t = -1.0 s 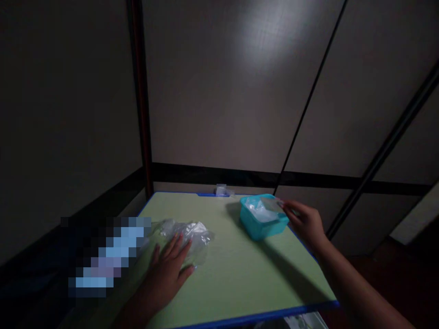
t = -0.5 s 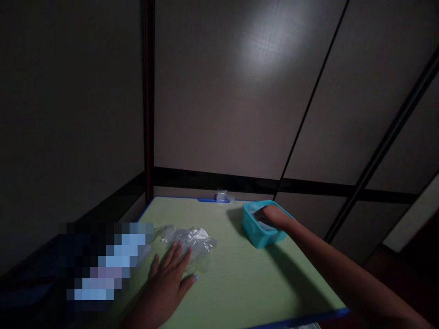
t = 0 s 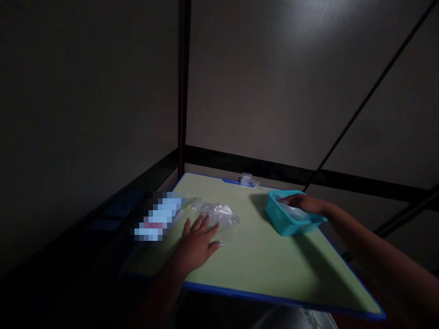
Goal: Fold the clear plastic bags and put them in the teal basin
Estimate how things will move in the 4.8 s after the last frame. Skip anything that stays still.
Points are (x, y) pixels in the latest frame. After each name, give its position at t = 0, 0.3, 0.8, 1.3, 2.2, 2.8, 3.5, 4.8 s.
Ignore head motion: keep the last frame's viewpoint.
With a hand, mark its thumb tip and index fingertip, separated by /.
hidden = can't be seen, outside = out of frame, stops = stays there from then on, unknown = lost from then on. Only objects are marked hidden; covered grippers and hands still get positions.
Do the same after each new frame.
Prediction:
large clear plastic bag: (221, 220) (234, 239) (250, 250) (253, 251) (265, 254) (257, 262) (254, 263) (243, 263)
left hand: (218, 244)/(220, 225) (231, 267)/(235, 246) (247, 283)/(251, 256) (237, 263)/(238, 244) (254, 254)/(249, 236) (241, 260)/(238, 257) (238, 260)/(235, 252) (227, 259)/(225, 251)
right hand: (285, 204)/(281, 206) (278, 215)/(270, 205) (260, 250)/(254, 232) (269, 239)/(264, 242) (280, 246)/(276, 248) (295, 289)/(302, 260) (277, 277)/(281, 252) (260, 254)/(264, 235)

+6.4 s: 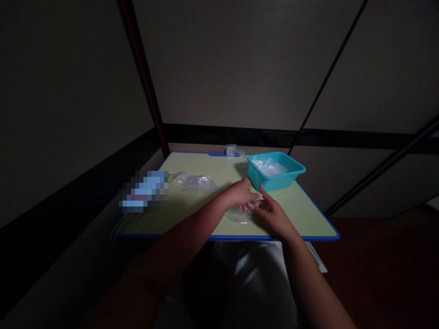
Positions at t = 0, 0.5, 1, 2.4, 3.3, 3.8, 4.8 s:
large clear plastic bag: (243, 211) (250, 208) (259, 210) (218, 204) (221, 212) (222, 212) (230, 210)
left hand: (259, 196)/(254, 187) (245, 218)/(249, 199) (246, 214)/(253, 197) (210, 194)/(215, 190) (205, 233)/(208, 209) (203, 239)/(208, 214) (224, 207)/(226, 211)
right hand: (252, 204)/(257, 185) (262, 204)/(258, 194) (269, 205)/(266, 197) (223, 224)/(227, 193) (268, 218)/(251, 197) (228, 226)/(230, 205) (198, 253)/(211, 209)

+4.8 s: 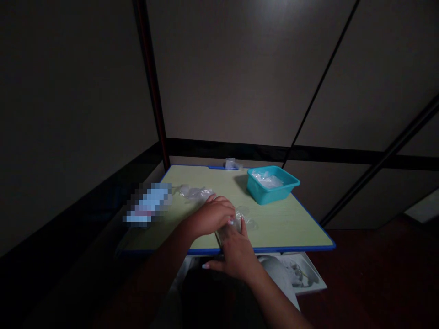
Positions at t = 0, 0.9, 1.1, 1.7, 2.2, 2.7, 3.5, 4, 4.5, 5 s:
large clear plastic bag: (235, 222) (234, 219) (235, 221) (234, 222) (234, 215) (231, 227) (235, 229) (233, 221) (229, 222) (238, 232)
left hand: (230, 219)/(232, 222) (227, 225)/(234, 201) (227, 222)/(234, 200) (234, 243)/(241, 225) (235, 262)/(242, 238) (227, 262)/(239, 241) (230, 233)/(230, 236) (227, 224)/(229, 211) (227, 220)/(229, 211) (227, 260)/(235, 234)
right hand: (206, 267)/(216, 222) (245, 218)/(251, 205) (246, 219)/(248, 205) (247, 219)/(245, 207) (229, 231)/(223, 213) (237, 221)/(233, 206) (233, 245)/(234, 218) (242, 223)/(242, 211) (230, 238)/(230, 216) (244, 253)/(231, 235)

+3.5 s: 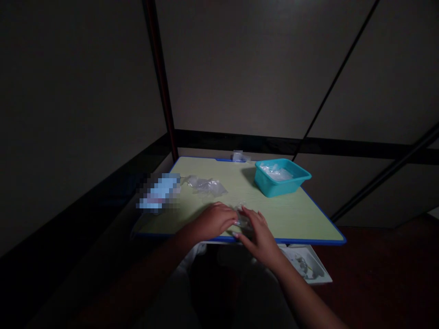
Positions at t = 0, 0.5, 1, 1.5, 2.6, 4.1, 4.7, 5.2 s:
large clear plastic bag: (241, 219) (240, 212) (236, 213) (245, 222) (257, 206) (274, 171) (276, 171) (272, 174)
clear plastic bag: (213, 186) (213, 186) (213, 186) (213, 186) (213, 186) (216, 191) (221, 196) (222, 197)
left hand: (237, 222)/(236, 225) (234, 214)/(236, 202) (233, 211)/(236, 202) (233, 248)/(242, 224) (256, 209)/(256, 215) (215, 200)/(218, 189) (219, 205)/(222, 198) (218, 205)/(221, 197)
right hand: (239, 234)/(241, 209) (249, 213)/(249, 203) (237, 228)/(236, 207) (250, 243)/(238, 224) (264, 203)/(262, 205) (274, 173)/(272, 168) (279, 168)/(270, 162) (269, 167)/(264, 173)

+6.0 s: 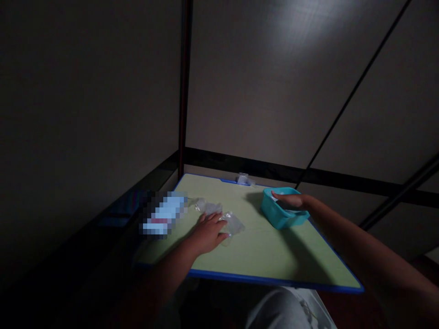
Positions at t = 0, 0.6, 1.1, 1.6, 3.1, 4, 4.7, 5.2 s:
clear plastic bag: (231, 225) (234, 234) (242, 239) (245, 243) (253, 264) (259, 261) (250, 246) (251, 234)
left hand: (227, 234)/(229, 222) (239, 260)/(244, 244) (234, 251)/(238, 237) (239, 240)/(241, 221) (257, 256)/(255, 257) (244, 245)/(242, 224) (256, 248)/(256, 231) (251, 235)/(253, 226)
right hand: (271, 190)/(269, 206) (238, 233)/(235, 216) (246, 231)/(243, 226) (245, 230)/(246, 231) (258, 266)/(255, 256) (269, 262)/(269, 262) (259, 242)/(260, 242) (259, 233)/(253, 209)

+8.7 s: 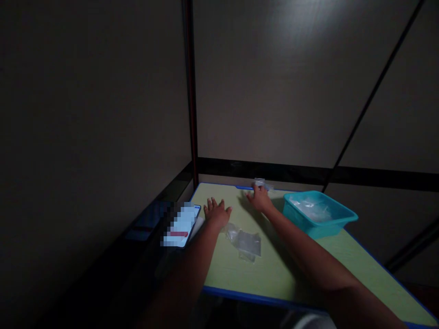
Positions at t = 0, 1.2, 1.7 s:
small folded clear plastic packet: (261, 186) (243, 182) (245, 183)
right hand: (249, 194)/(255, 186) (235, 192)/(237, 187) (250, 184)/(258, 178)

